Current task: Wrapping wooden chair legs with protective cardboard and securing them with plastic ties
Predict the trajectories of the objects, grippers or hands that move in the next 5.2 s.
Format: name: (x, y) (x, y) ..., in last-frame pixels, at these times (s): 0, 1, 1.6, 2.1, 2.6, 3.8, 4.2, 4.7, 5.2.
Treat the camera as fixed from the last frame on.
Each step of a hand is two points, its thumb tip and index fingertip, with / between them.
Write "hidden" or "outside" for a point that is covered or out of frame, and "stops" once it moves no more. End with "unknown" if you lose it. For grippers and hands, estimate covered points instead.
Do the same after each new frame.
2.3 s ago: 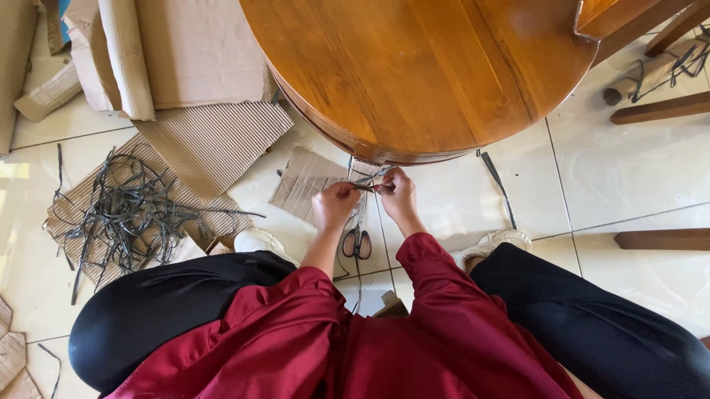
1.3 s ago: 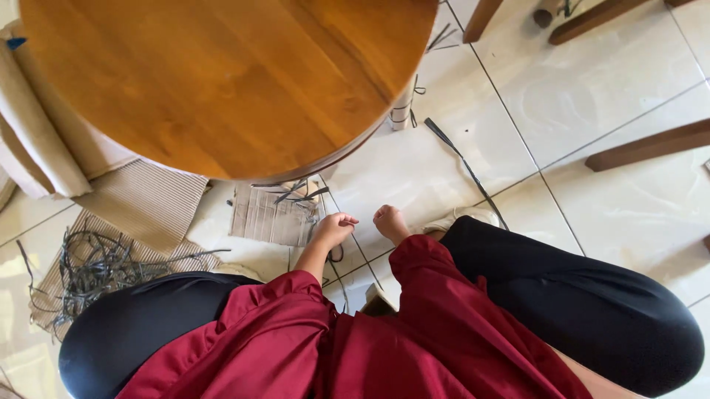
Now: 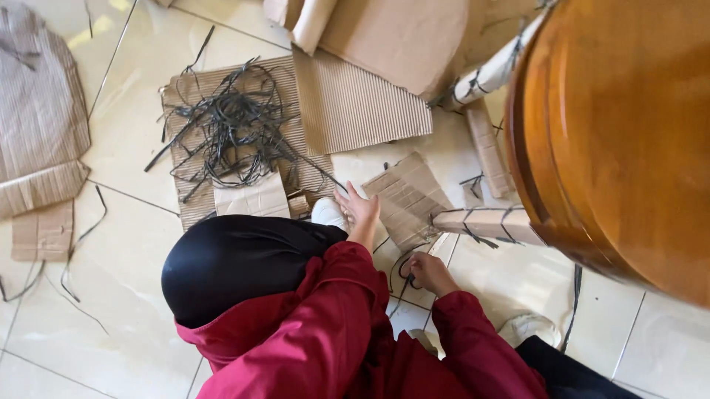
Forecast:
long black plastic tie: (305, 160) (333, 166) (321, 160) (309, 165) (362, 90) stops
short black plastic tie: (402, 264) (394, 264) (394, 256) (422, 222) (425, 201) (424, 215) (428, 222) stops
left hand: (375, 196)/(350, 182) (377, 227)/(368, 201) (382, 224)/(365, 200) (380, 206)/(349, 196) (427, 228)/(426, 224) (409, 241)/(417, 238) (418, 259)/(421, 257) (402, 257)/(406, 226) (415, 255)/(423, 248)
right hand: (412, 271)/(409, 266) (422, 277)/(411, 257) (421, 274)/(414, 254) (408, 245)/(410, 218) (423, 239)/(419, 232) (427, 262)/(424, 245) (431, 259)/(428, 238) (426, 258)/(425, 245) (431, 249)/(430, 235)

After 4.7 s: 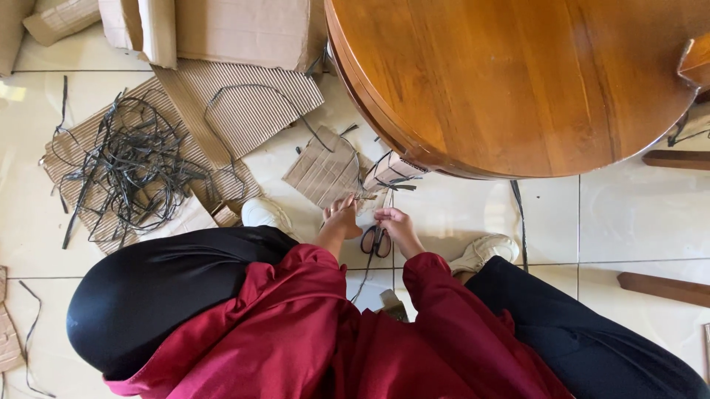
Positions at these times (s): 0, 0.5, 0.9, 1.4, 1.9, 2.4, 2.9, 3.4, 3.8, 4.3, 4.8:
short black plastic tie: (362, 194) (361, 195) (366, 208) (364, 200) (409, 196) (395, 181) (375, 184) (375, 188) (371, 191) (370, 196) (367, 202)
left hand: (361, 232)/(356, 201) (369, 226)/(376, 216) (376, 216)/(372, 210) (349, 183)/(371, 191) (342, 180)/(356, 187) (380, 161)/(384, 154) (365, 182)/(367, 176) (360, 190)/(357, 191) (354, 198)/(352, 196) (359, 200)/(360, 195) (365, 207)/(362, 202)
right hand: (381, 224)/(376, 212) (376, 215)/(372, 202) (380, 220)/(378, 210) (367, 221)/(372, 204) (423, 206)/(420, 206) (410, 177)/(416, 173) (395, 196)/(394, 203) (410, 197)/(399, 203) (390, 209)/(384, 215) (368, 218)/(366, 222) (366, 214)/(366, 218)

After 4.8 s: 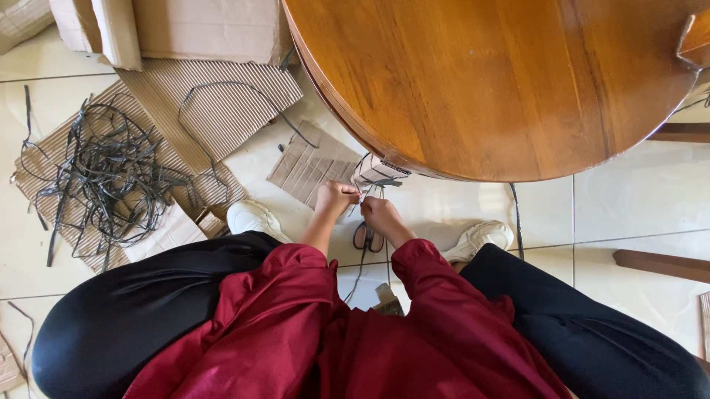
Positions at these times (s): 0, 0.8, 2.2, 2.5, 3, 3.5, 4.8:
left hand: (361, 198)/(356, 193) (365, 192)/(364, 189) (363, 193)/(362, 193) (364, 193)/(361, 191) (373, 189)/(370, 192) (368, 202)/(367, 204) (361, 190)/(358, 189)
right hand: (361, 206)/(362, 209) (362, 207)/(367, 197) (375, 191)/(374, 185) (378, 186)/(378, 186) (376, 191)/(377, 189) stops

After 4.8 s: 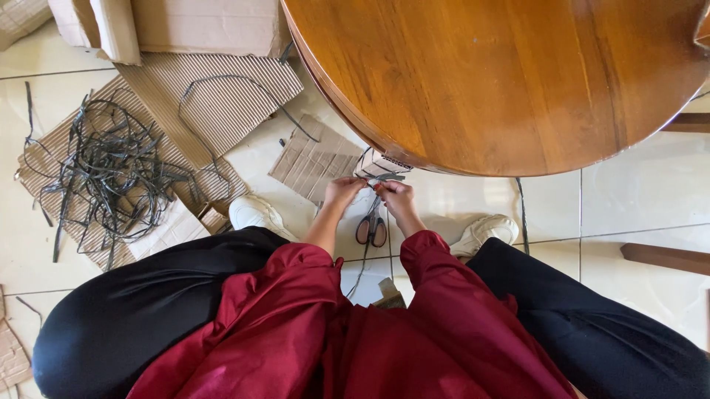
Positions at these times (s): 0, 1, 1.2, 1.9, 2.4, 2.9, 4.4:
short black plastic tie: (371, 184) (369, 160) (372, 162) (367, 176) (363, 184) (365, 192) (371, 193)
left hand: (365, 185)/(361, 184) (357, 156)/(368, 138) (364, 172)/(375, 143) (355, 176)/(355, 171) (352, 186)/(353, 186) (366, 199)/(361, 200) (367, 195)/(362, 189)
right hand: (378, 187)/(379, 185) (397, 170)/(407, 163) (394, 169)/(403, 161) (376, 179)/(385, 172) (372, 208)/(371, 207) (363, 192)/(367, 188) (374, 191)/(379, 191)

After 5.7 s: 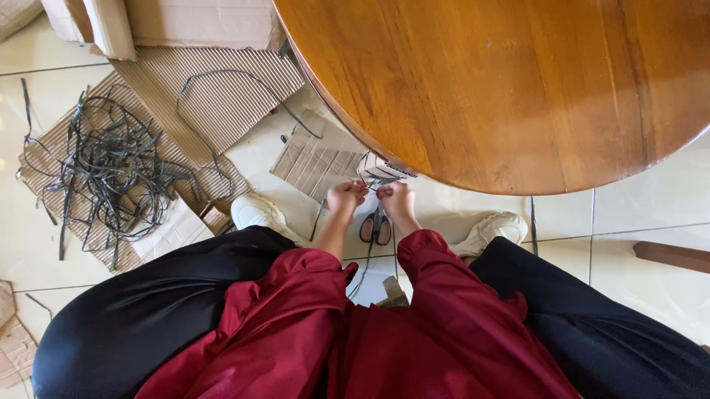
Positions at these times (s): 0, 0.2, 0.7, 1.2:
left hand: (356, 182)/(359, 184) (342, 177)/(346, 176) (362, 183)/(362, 179) (364, 191)/(376, 192)
right hand: (378, 192)/(379, 189) (390, 186)/(392, 186) (391, 182)/(393, 176) (394, 188)/(395, 183)

